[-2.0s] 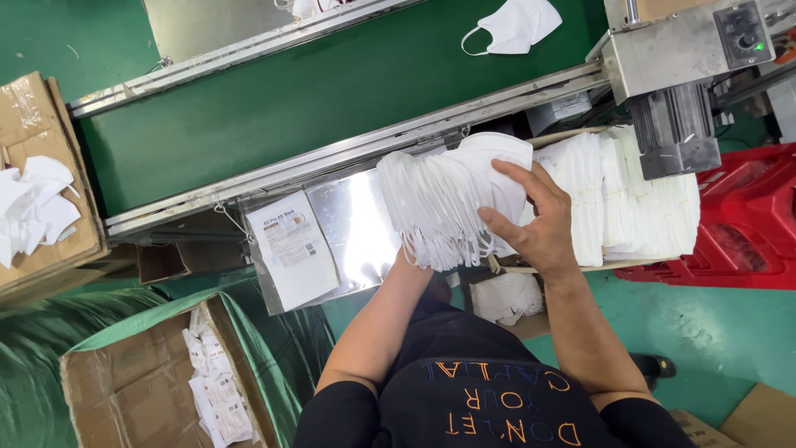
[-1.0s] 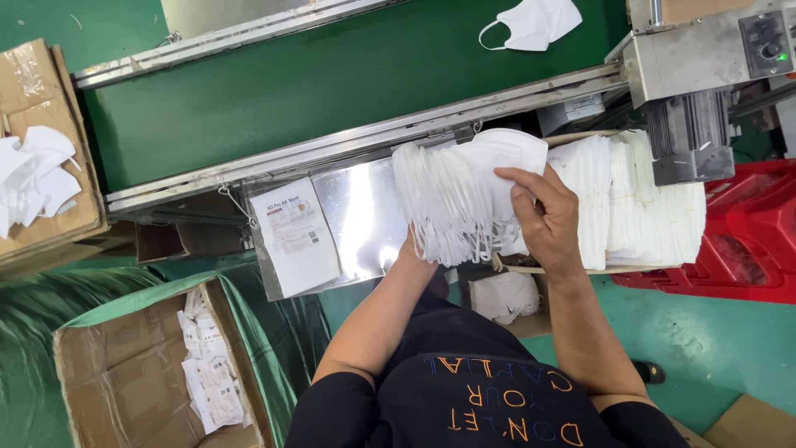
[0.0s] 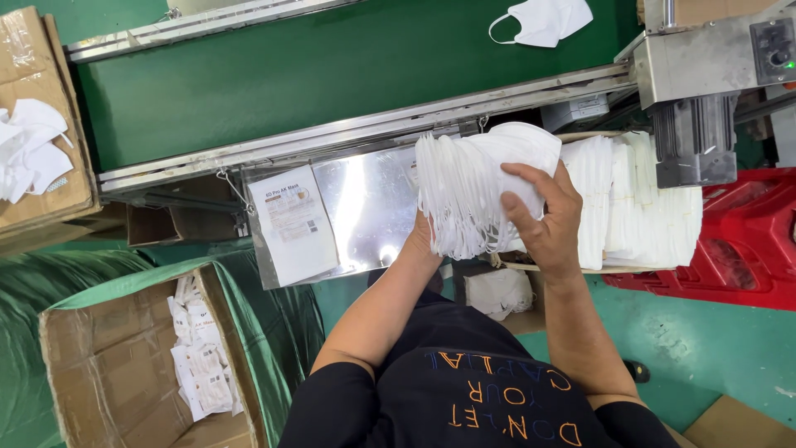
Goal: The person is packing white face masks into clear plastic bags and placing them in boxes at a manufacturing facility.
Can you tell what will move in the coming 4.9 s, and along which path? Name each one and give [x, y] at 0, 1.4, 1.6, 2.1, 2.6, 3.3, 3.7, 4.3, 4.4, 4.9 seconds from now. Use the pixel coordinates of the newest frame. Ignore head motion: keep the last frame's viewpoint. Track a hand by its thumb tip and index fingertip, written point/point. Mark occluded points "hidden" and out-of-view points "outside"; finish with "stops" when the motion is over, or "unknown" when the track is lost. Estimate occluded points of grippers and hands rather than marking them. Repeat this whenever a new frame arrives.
stack of white face masks: [483, 189] [482, 188] [479, 189] [455, 173] [379, 111] [302, 98] [297, 111] [314, 124] [314, 151] [351, 187]
stack of white face masks: hidden hidden hidden [533, 146] [466, 142] [388, 80] stops
printed plastic mask bag: [294, 225] [294, 225] [294, 225] [294, 225] [294, 225] [294, 225] [294, 225] [266, 211] [274, 221] [276, 214]
left hand: [435, 173]/[466, 167] [430, 164]/[470, 158] [428, 165]/[470, 157] [429, 157]/[463, 154] [370, 89]/[372, 98] [304, 118]/[291, 72] [301, 131]/[286, 79] [245, 188]/[242, 187] [260, 205]/[253, 194] [266, 219]/[264, 208]
right hand: [505, 191]/[506, 168] [472, 201]/[498, 167] [482, 195]/[499, 166] [531, 158]/[545, 142] [485, 139]/[492, 130] [308, 122]/[326, 53] [289, 125]/[297, 82] [316, 114]/[317, 102] [320, 140]/[325, 127] [349, 183]/[358, 161]

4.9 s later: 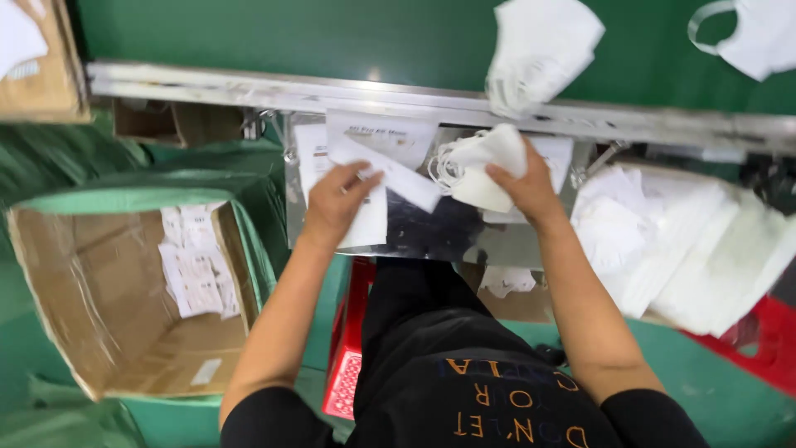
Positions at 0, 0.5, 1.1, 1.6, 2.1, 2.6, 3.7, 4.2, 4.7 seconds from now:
stack of white face masks: [483, 168] [530, 180] [659, 217] [665, 191] [648, 211] [597, 257] hidden hidden hidden
printed plastic mask bag: [383, 174] [530, 238] [604, 264] [640, 265] [614, 262] [571, 284] [579, 298] [547, 245] [576, 145]
printed plastic mask bag: [383, 134] [383, 134] [383, 134] [383, 134] [383, 134] [383, 134] [383, 134] [383, 134] [445, 146]
left hand: [375, 182]/[379, 171] [500, 216]/[508, 205] [603, 258]/[617, 250] [637, 260]/[647, 253] [635, 255]/[630, 174] [600, 285]/[596, 236] [563, 258]/[558, 251] [523, 198]/[522, 192] [454, 187]/[432, 196]
right hand: [485, 167]/[498, 135] [527, 196]/[542, 159] [669, 236]/[658, 196] [649, 220]/[675, 176] [654, 254]/[642, 216] [604, 289]/[589, 262] [574, 272]/[572, 247] [587, 260]/[584, 251] [595, 153]/[615, 134]

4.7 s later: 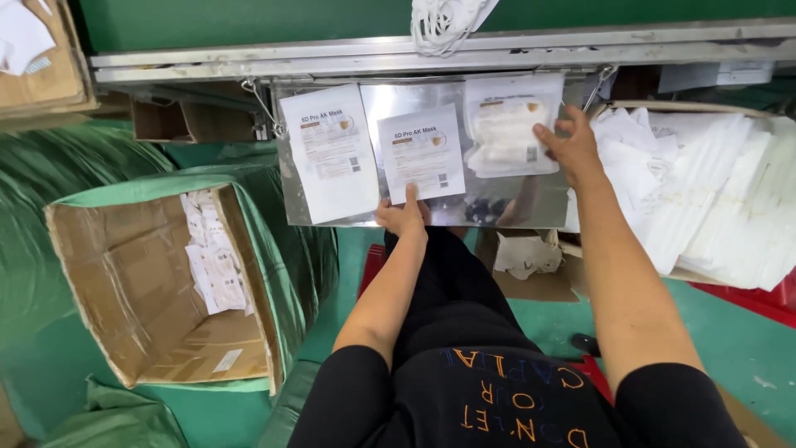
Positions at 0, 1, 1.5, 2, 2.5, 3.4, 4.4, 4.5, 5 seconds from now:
stack of white face masks: [450, 22] [450, 22] [450, 22] [450, 22] [450, 22] [417, 6] [374, 116] [392, 128] [454, 145]
printed plastic mask bag: [511, 124] [561, 130] stops
printed plastic mask bag: [422, 153] [342, 144] [368, 172] stops
red plastic stool: [373, 268] [373, 268] [437, 317] [468, 301] [420, 287] hidden hidden hidden hidden
left hand: [414, 188]/[396, 201] [324, 176]/[311, 172] [354, 104]/[347, 88] [320, 34]/[323, 44] [308, 48]/[316, 53] [394, 11]/outside [333, 111]/[363, 85] [347, 109]/[380, 83] [406, 112]/[440, 93]
right hand: [534, 129]/[558, 107] [470, 388]/[472, 360] [492, 361]/[473, 366] [489, 329]/[493, 332] [500, 310]/[490, 306] [553, 223]/[553, 210] [389, 86]/[387, 46] [396, 108]/[391, 75] [464, 179]/[476, 106]

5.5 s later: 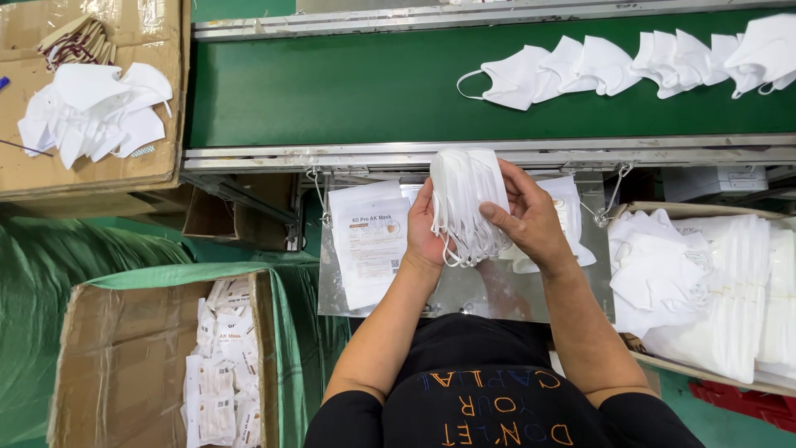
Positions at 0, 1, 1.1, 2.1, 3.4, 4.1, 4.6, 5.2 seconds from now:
stack of white face masks: [469, 203] [459, 209] [460, 209] [450, 121] [473, 107] [512, 87] [491, 85] [447, 77]
overlapping white face masks: [556, 71] [556, 71] [556, 71] [556, 71] [490, 84] hidden hidden hidden
small bunch of white face masks: [678, 62] [678, 62] [678, 62] [678, 62] [678, 62] [520, 86] hidden hidden
left hand: [430, 180]/[459, 169] [424, 183]/[456, 171] [424, 181]/[457, 168] [445, 124]/[441, 106] [465, 107]/[461, 100] [501, 109]/[491, 64] [478, 119]/[473, 56] [453, 111]/[437, 61]
right hand: [481, 206]/[488, 162] [470, 228]/[479, 171] [469, 227]/[480, 172] [553, 117]/[562, 101] [548, 99]/[575, 70] [521, 114]/[556, 43] [477, 99]/[499, 63] [446, 70]/[460, 57]

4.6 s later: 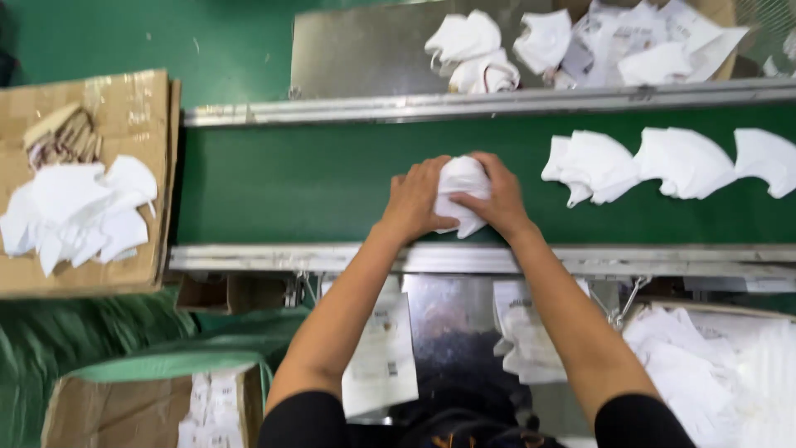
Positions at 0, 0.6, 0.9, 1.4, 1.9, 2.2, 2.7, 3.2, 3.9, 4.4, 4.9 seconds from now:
stack of white face masks: [461, 193] [419, 181] [411, 187] [452, 213] [477, 269] [496, 298] [464, 325] [491, 309] [440, 280] [458, 312] [460, 337]
printed plastic mask bag: [379, 348] [379, 348] [379, 348] [379, 348] [374, 342] [410, 341] [439, 396] [431, 378] [432, 345] [443, 358] [447, 371]
left hand: [452, 216]/[444, 156] [426, 206]/[408, 153] [414, 213]/[411, 158] [348, 230]/[334, 226] [374, 325]/[371, 313] [399, 347]/[405, 339] [432, 360]/[432, 351] [442, 358]/[439, 343] [455, 345]/[457, 337] [452, 352]/[433, 305] [454, 366]/[440, 331]
right hand: [451, 195]/[472, 160] [418, 164]/[432, 149] [403, 202]/[416, 161] [473, 209]/[458, 191] [496, 268]/[490, 250] [498, 304]/[505, 275] [458, 354]/[456, 306] [491, 319]/[500, 286] [451, 312]/[443, 269] [480, 342]/[455, 291] [476, 366]/[469, 343]

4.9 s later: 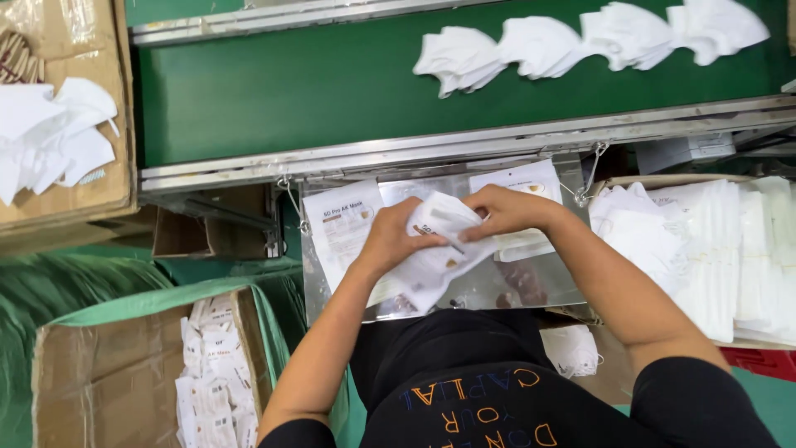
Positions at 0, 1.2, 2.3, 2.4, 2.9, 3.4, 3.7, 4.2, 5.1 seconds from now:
printed plastic mask bag: [438, 253] [440, 259] [443, 203] stops
small bunch of white face masks: [458, 59] [458, 59] [415, 50] [413, 43] [446, 23] [443, 16] [438, 8] [450, 48] [450, 46]
small bunch of white face masks: [541, 46] [541, 46] [541, 46] outside outside outside outside outside outside
small bunch of white face masks: [627, 35] [627, 35] outside outside outside outside outside [470, 24] [471, 13]
small bunch of white face masks: [718, 27] [718, 27] [718, 27] [718, 27] [718, 27] [718, 27] [718, 27] [718, 27] outside
left hand: [444, 242]/[428, 215] [425, 223]/[422, 224] [396, 71]/[361, 66] [401, 82]/[368, 72] [428, 72]/[435, 80] [435, 104]/[435, 98] [430, 95]/[436, 97] [430, 113]/[425, 107] [431, 93]/[425, 98]
right hand: [465, 243]/[456, 227] [429, 238]/[435, 229] [474, 75]/[497, 39] [441, 99]/[464, 48] [426, 124]/[444, 73] [429, 146]/[448, 87] [429, 141]/[444, 88] [507, 83]/[536, 48] [535, 67]/[529, 61]

